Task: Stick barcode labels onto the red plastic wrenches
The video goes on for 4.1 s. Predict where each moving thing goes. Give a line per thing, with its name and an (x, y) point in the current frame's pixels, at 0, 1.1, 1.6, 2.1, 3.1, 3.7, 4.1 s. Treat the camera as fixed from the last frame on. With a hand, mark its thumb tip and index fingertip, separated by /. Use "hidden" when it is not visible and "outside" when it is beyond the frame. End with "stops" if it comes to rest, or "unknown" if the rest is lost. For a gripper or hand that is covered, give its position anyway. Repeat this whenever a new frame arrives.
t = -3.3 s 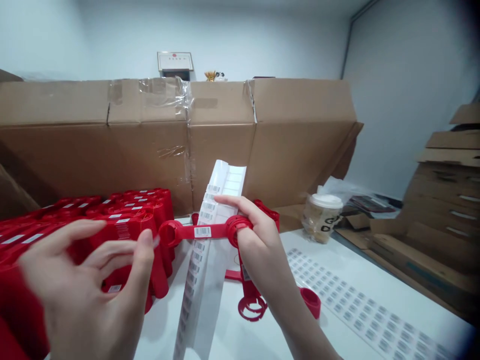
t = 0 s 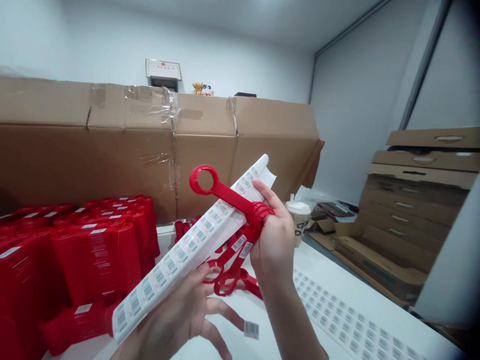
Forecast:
bunch of red plastic wrenches: (258, 217) (248, 224) (246, 221) (210, 240) (214, 237) (202, 247) (201, 248)
curled barcode label sheet: (193, 247) (189, 246) (195, 242) (176, 264) (186, 260) (175, 267) (175, 267)
small barcode label: (251, 329) (233, 345) (177, 330) (108, 312) (131, 279) (160, 252) (161, 252)
left hand: (212, 265)/(239, 270) (213, 259)/(223, 297) unknown
right hand: (254, 211)/(253, 181) (244, 216)/(245, 187) (244, 218)/(239, 188) (207, 243)/(189, 208) (212, 233)/(191, 213) (201, 247)/(177, 220) (201, 247)/(176, 220)

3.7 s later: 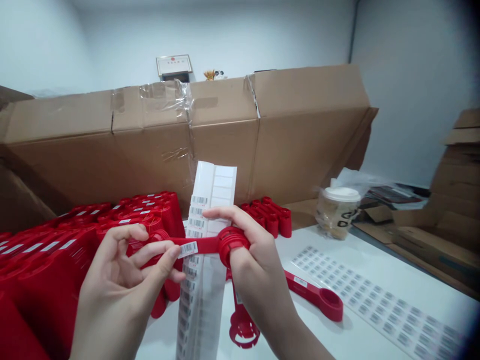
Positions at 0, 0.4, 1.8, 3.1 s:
bunch of red plastic wrenches: (233, 245) (232, 245) (232, 245) (248, 229)
curled barcode label sheet: (205, 265) (205, 265) (206, 263) (220, 259)
small barcode label: (188, 249) (189, 249) (191, 247) (208, 240)
left hand: (180, 241)/(149, 238) (183, 240)/(149, 235) (182, 251)/(164, 243) (159, 230)/(167, 224)
right hand: (231, 244)/(203, 216) (231, 245)/(201, 216) (228, 239)/(202, 214) (240, 223)/(225, 201)

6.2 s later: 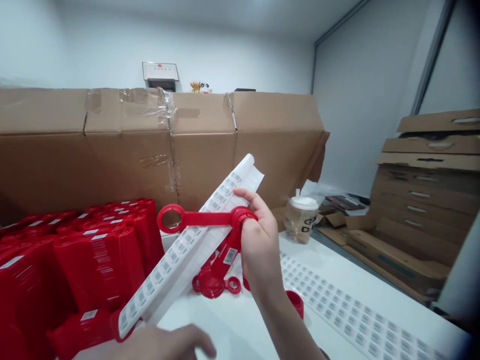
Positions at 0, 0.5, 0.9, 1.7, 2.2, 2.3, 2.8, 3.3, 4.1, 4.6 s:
bunch of red plastic wrenches: (242, 220) (221, 232) (211, 237) (169, 267) (168, 268) (169, 267) (168, 268) (188, 252) (212, 244) (209, 243)
curled barcode label sheet: (192, 247) (192, 263) (188, 271) (162, 285) (162, 287) (162, 287) (163, 287) (176, 277) (179, 274) (178, 273)
small barcode label: (230, 256) (225, 280) (217, 283) hidden hidden hidden hidden hidden (212, 295) (209, 295)
small barcode label: hidden hidden hidden (146, 233) (149, 235) (149, 234) (150, 235) (137, 245) (166, 257) (168, 253)
small barcode label: hidden hidden hidden hidden hidden hidden hidden (142, 262) (161, 326) (160, 319)
small barcode label: hidden hidden hidden hidden hidden hidden hidden (138, 310) outside (140, 340)
right hand: (237, 217)/(232, 192) (216, 227)/(206, 202) (208, 236)/(194, 215) (179, 268)/(156, 237) (174, 262)/(154, 240) (174, 264)/(155, 240) (175, 266)/(153, 240) (192, 259)/(174, 222) (209, 236)/(201, 204) (202, 239)/(197, 205)

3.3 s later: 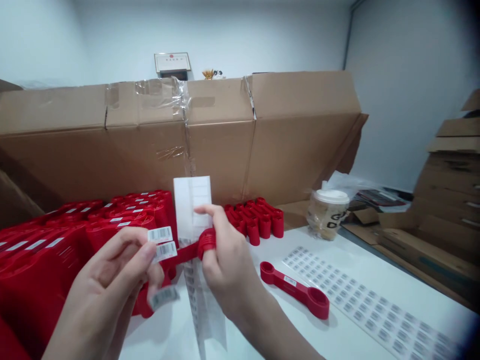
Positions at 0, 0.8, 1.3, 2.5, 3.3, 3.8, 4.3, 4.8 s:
bunch of red plastic wrenches: (209, 244) (234, 237) (231, 236) (232, 238) (235, 227) (238, 225) (237, 226) (226, 236)
curled barcode label sheet: (198, 268) (201, 265) (200, 264) (200, 260) (198, 258) (203, 255) (207, 242) (195, 264)
small barcode label: hidden (236, 288) (233, 289) (231, 291) (234, 271) hidden hidden hidden
small barcode label: (160, 235) (189, 248) (189, 244) (188, 245) (198, 235) (237, 263) (228, 256) (222, 279)
small barcode label: (165, 251) (187, 314) (185, 307) (120, 196) (176, 222) (171, 224) (177, 235) (185, 247)
small barcode label: (164, 296) (161, 344) (168, 325) hidden hidden hidden hidden (186, 294)
left hand: (155, 240)/(149, 253) (186, 247)/(175, 251) (187, 246)/(173, 247) (191, 240)/(126, 224) (143, 236)/(155, 231) (155, 242)/(144, 244) unknown
right hand: (213, 251)/(194, 214) (231, 229)/(222, 196) (223, 232)/(217, 197) (224, 227)/(220, 195) (229, 218)/(227, 191) (227, 217)/(225, 189) (234, 220)/(228, 190) (219, 229)/(212, 199)

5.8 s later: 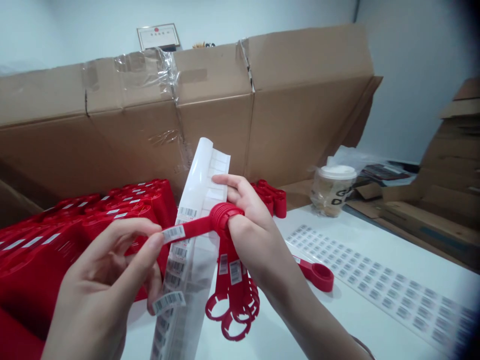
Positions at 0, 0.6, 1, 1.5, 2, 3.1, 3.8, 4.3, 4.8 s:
bunch of red plastic wrenches: (226, 219) (224, 220) (225, 220) (225, 220) (235, 218) (237, 213) (240, 213) (229, 217) (224, 224)
curled barcode label sheet: (191, 250) (193, 251) (193, 250) (193, 251) (199, 243) (194, 243) (209, 246) (200, 252) (200, 257)
small barcode label: (223, 264) (223, 267) (223, 267) (223, 269) (227, 265) (230, 256) hidden hidden hidden
small barcode label: (173, 234) (184, 233) (183, 234) (183, 234) (189, 226) (192, 222) (232, 257) (219, 258) (221, 270)
small barcode label: (169, 301) (178, 292) (181, 288) (183, 284) hidden hidden (161, 211) (170, 238) (177, 242)
left hand: (164, 236)/(153, 228) (177, 235)/(165, 232) (178, 230)/(167, 232) (183, 231)/(171, 231) (179, 220)/(149, 219) (137, 212)/(156, 217) (134, 226)/(135, 217) (159, 237)/(138, 234) (162, 237)/(124, 259)
right hand: (219, 213)/(211, 179) (216, 214)/(211, 179) (216, 209)/(212, 181) (217, 211)/(212, 180) (222, 207)/(222, 176) (227, 197)/(227, 171) (230, 206)/(224, 181) (224, 211)/(212, 192) (219, 215)/(204, 199)

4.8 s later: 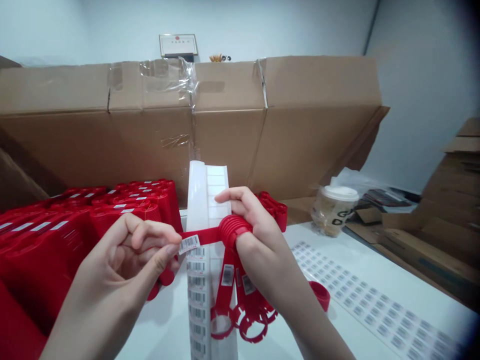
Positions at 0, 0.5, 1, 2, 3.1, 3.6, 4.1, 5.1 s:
bunch of red plastic wrenches: (234, 231) (229, 235) (229, 234) (223, 232) (231, 229) (228, 232) (243, 216) (259, 210)
curled barcode label sheet: (209, 260) (204, 264) (204, 264) (200, 255) (197, 252) (196, 251) (207, 246) (188, 266)
small barcode label: (228, 275) (224, 280) (224, 280) (215, 271) (213, 268) (210, 266) (229, 248) (243, 242)
small barcode label: (189, 243) (189, 245) (190, 243) (192, 233) (192, 230) (189, 232) (206, 221) (222, 210)
left hand: (176, 236)/(139, 254) (176, 235)/(133, 250) (179, 238)/(147, 248) (187, 220)/(167, 222) (182, 220)/(170, 213) (181, 221)/(153, 202) (189, 238)/(170, 212) (191, 240)/(192, 236)
right hand: (228, 222)/(217, 205) (223, 225)/(211, 209) (224, 223)/(211, 208) (219, 229)/(210, 204) (223, 218)/(220, 196) (220, 223)/(216, 199) (234, 208)/(231, 189) (251, 210)/(237, 201)

